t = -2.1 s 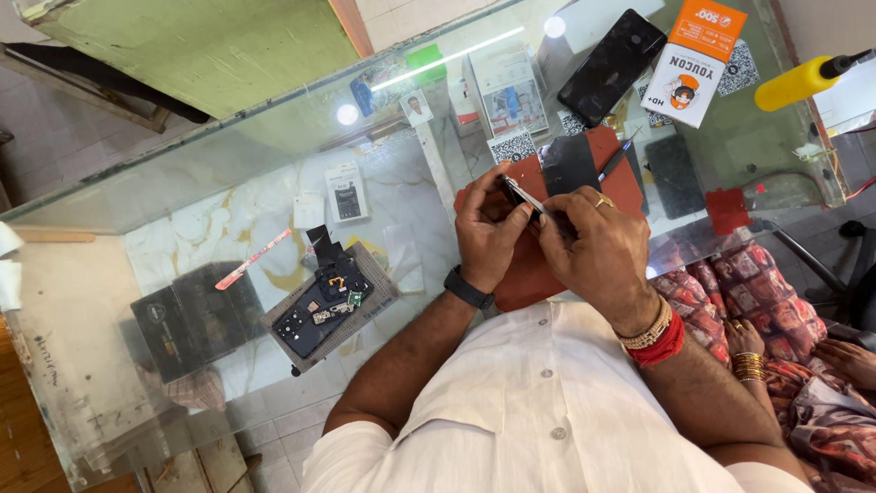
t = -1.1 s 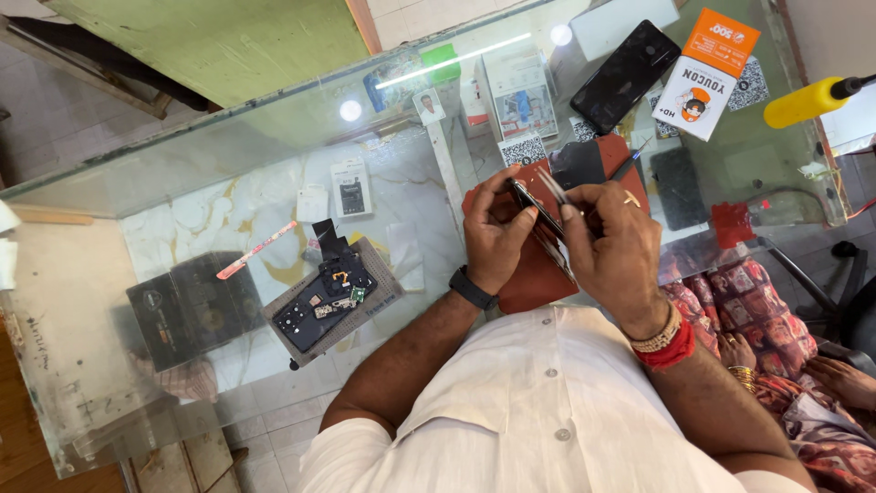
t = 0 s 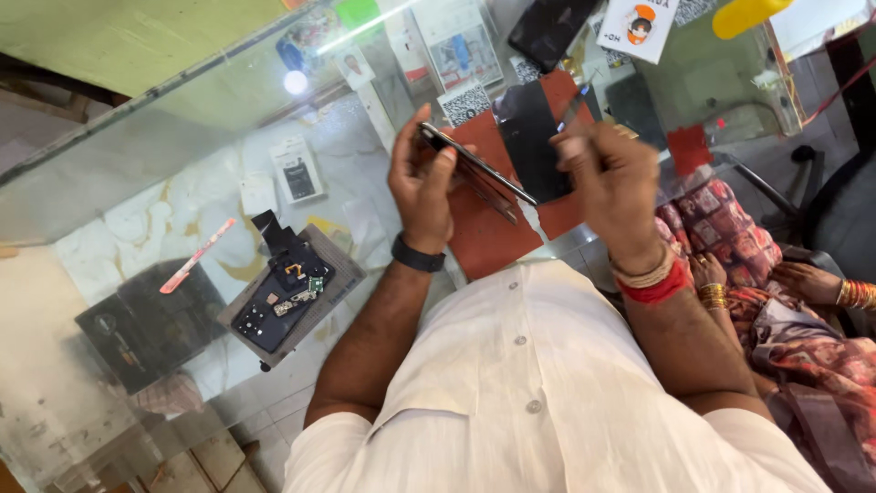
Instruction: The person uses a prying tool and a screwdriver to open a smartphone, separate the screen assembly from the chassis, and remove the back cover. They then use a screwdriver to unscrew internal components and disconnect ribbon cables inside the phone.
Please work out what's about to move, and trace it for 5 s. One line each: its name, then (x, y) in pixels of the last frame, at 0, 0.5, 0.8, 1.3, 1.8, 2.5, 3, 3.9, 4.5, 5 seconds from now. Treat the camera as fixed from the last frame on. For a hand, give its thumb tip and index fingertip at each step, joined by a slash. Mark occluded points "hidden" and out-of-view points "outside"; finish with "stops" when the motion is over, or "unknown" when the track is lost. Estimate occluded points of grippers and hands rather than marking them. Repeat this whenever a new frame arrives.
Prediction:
smartphone chassis with battery: (478, 164) (452, 181) (444, 182) (466, 184) (464, 199) (465, 235) (490, 205) (500, 170) (501, 185) (501, 192)
copper-backed screen assembly: (480, 189) (445, 226) (453, 226) (463, 226) (472, 226) (464, 266) (485, 242) (489, 209) (490, 225) (495, 233)
metal tweezers: (584, 124) (648, 99) (625, 91) (625, 102) (625, 113) stops
left hand: (447, 154)/(424, 113) (404, 154)/(423, 90) (390, 150)/(422, 76) (422, 159)/(432, 89) (428, 185)/(414, 146) (443, 225)/(423, 174) (463, 200)/(447, 144) (467, 169)/(456, 117) (478, 186)/(461, 133) (487, 194)/(463, 137)
right hand: (563, 143)/(571, 158) (657, 119)/(662, 111) (635, 112)/(643, 106) (638, 96)/(650, 96) (555, 201)/(549, 192) (484, 261)/(485, 247) (511, 227)/(513, 210) (531, 178)/(533, 168) (514, 162)/(526, 138) (499, 136)/(506, 134)

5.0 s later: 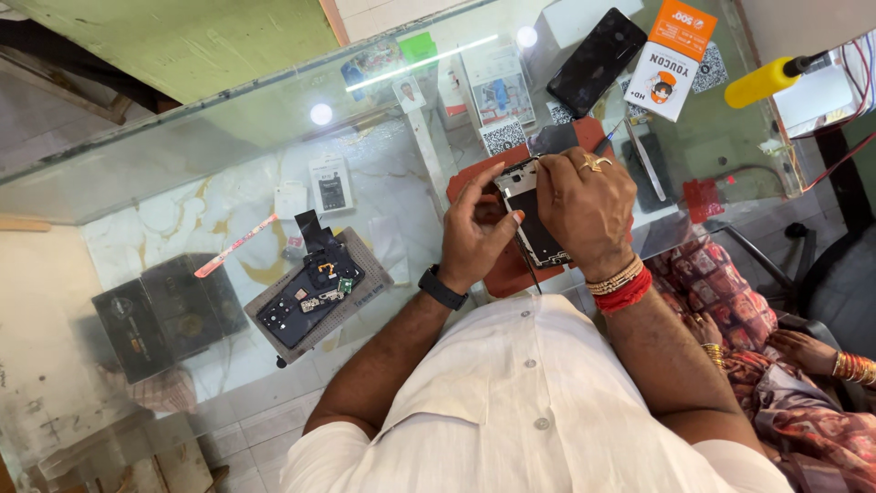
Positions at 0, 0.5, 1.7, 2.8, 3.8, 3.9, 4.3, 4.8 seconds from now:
smartphone chassis with battery: (534, 215) (534, 213) (548, 195) (476, 181) (470, 185) (470, 186) (474, 180) (472, 179)
copper-backed screen assembly: (523, 253) (524, 250) (550, 222) (494, 169) (480, 171) (482, 165) (479, 167) (486, 151)
yellow squeeze bottle with black nozzle: (762, 82) (762, 82) (762, 82) (762, 82) (756, 90) (755, 91) (629, 187) (578, 233)
left hand: (519, 216)/(503, 163) (518, 211)/(501, 167) (502, 197)/(486, 148) (498, 159)/(463, 114) (484, 156)/(461, 138) (483, 155)/(457, 141) (477, 158)/(463, 143) (473, 165)/(451, 144)
right hand: (539, 163)/(545, 162) (567, 166)/(566, 173) (600, 200)/(598, 191) (587, 170)/(605, 157) unknown

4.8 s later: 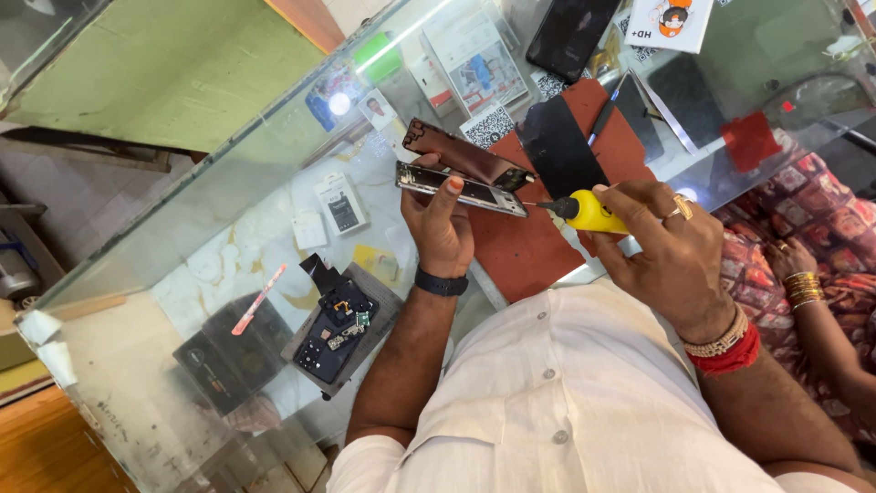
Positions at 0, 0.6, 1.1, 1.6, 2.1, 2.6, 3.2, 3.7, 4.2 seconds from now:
yellow squeeze bottle with black nozzle: (598, 212) (584, 199) (572, 194) (576, 200) (588, 205) (591, 204) (723, 78) (782, 17) (774, 17)
left hand: (456, 178)/(430, 157) (451, 186)/(428, 157) (446, 178)/(423, 154) (445, 176)/(422, 153) (444, 177)/(422, 152) (444, 173)/(421, 149) (443, 173)/(421, 152) (462, 173)/(435, 139) (464, 167)/(437, 135)
right hand: (590, 226)/(603, 191) (579, 217)/(570, 181) (569, 202)/(557, 175) (567, 205)/(561, 181) (578, 222)/(575, 190) (579, 218)/(578, 186) (700, 88)/(759, 51) (752, 7)/outside (533, 190)/(544, 149)

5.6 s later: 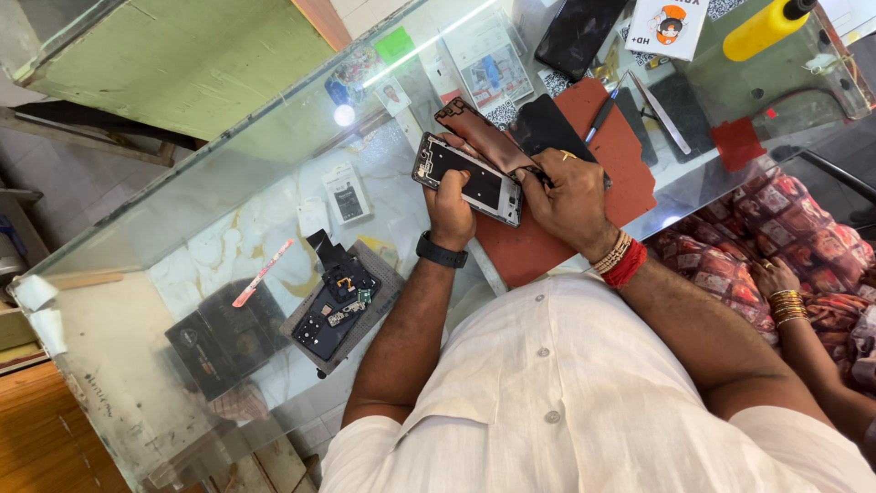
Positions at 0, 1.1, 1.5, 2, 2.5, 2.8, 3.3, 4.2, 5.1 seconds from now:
smartphone chassis with battery: (467, 179) (458, 185) (460, 190) (412, 284) (320, 386) (308, 382) (341, 347) (401, 267) (454, 260)
copper-backed screen assembly: (487, 140) (538, 76) (514, 108) (425, 165) (379, 198) stops
flat black glass panel: (550, 131) (550, 131) (550, 131) (550, 131) (550, 131) (550, 131) (550, 131) (577, 142) (729, 115)
left hand: (460, 166)/(457, 132) (377, 151)/(462, 91) (351, 171)/(460, 92) (314, 309)/(384, 215) (235, 434)/(282, 328) (216, 419)/(278, 317) (249, 363)/(328, 279) (310, 256)/(393, 206) (383, 222)/(460, 184)
right hand: (522, 168)/(533, 170) (549, 122)/(552, 117) (530, 142)/(533, 121) (434, 189)/(435, 156) (405, 235)/(402, 192) (473, 230)/(485, 229) (586, 245)/(582, 242) (611, 166)/(626, 160) (714, 166)/(737, 168)

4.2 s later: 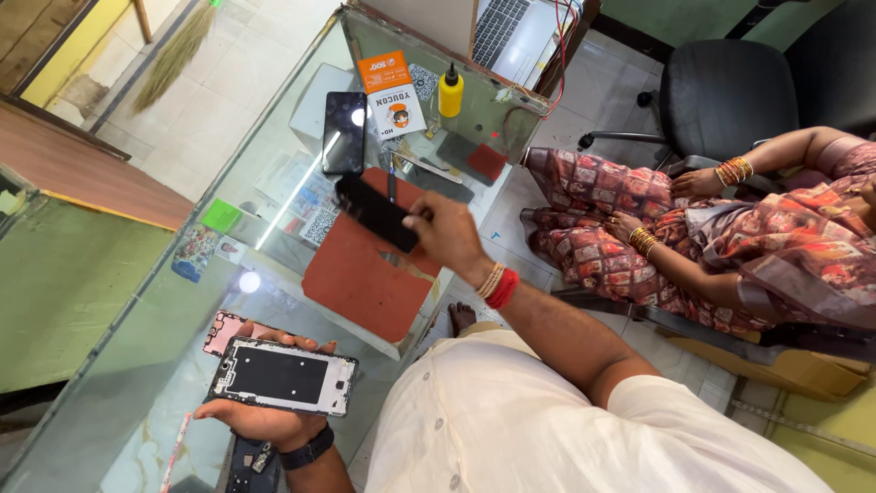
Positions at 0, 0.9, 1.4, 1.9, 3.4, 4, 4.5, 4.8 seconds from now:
smartphone chassis with battery: (285, 377) (323, 345) (344, 306) (378, 258) (363, 263) stops
flat black glass panel: (376, 212) (468, 145) stops
black and blue screwdriver: (391, 183) (391, 183) (391, 183) (391, 183) (394, 182) (366, 236) (354, 256) (353, 256)
left hand: (192, 413)/(252, 331) (243, 347)/(300, 286) (252, 309)/(324, 240) (266, 286)/(285, 252) (362, 265)/(303, 238) (373, 280)/(350, 263) (366, 279)/(357, 282) (366, 277)/(356, 282)
right hand: (405, 216)/(413, 207) (463, 183)/(474, 177) (392, 281)/(388, 284) (420, 263)/(411, 259) (381, 189)/(384, 185) (346, 245)/(342, 233) (330, 266)/(331, 255) (330, 266)/(330, 256)

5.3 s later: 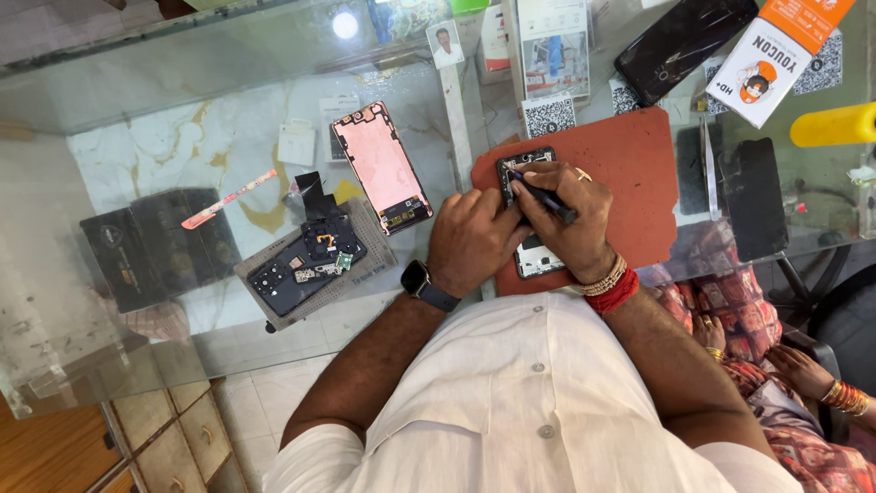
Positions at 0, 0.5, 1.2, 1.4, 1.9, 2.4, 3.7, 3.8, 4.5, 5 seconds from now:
black and blue screwdriver: (547, 200) (549, 197) (552, 193) (554, 194) (558, 196) (578, 195) (548, 199) (546, 199) (543, 203) (537, 208)
left hand: (530, 228)/(519, 208) (533, 232)/(522, 205) (534, 235)/(523, 207) (533, 235)/(523, 206) (534, 233)/(525, 203) (516, 211)/(507, 192) (522, 233)/(516, 195) (522, 234)/(514, 200) stops
right hand: (516, 187)/(530, 179) (519, 184)/(533, 177) (519, 185)/(532, 179) (519, 186)/(533, 181) (521, 188)/(537, 183) (535, 189)/(551, 182) (517, 184)/(524, 172) (514, 185)/(523, 174) stops

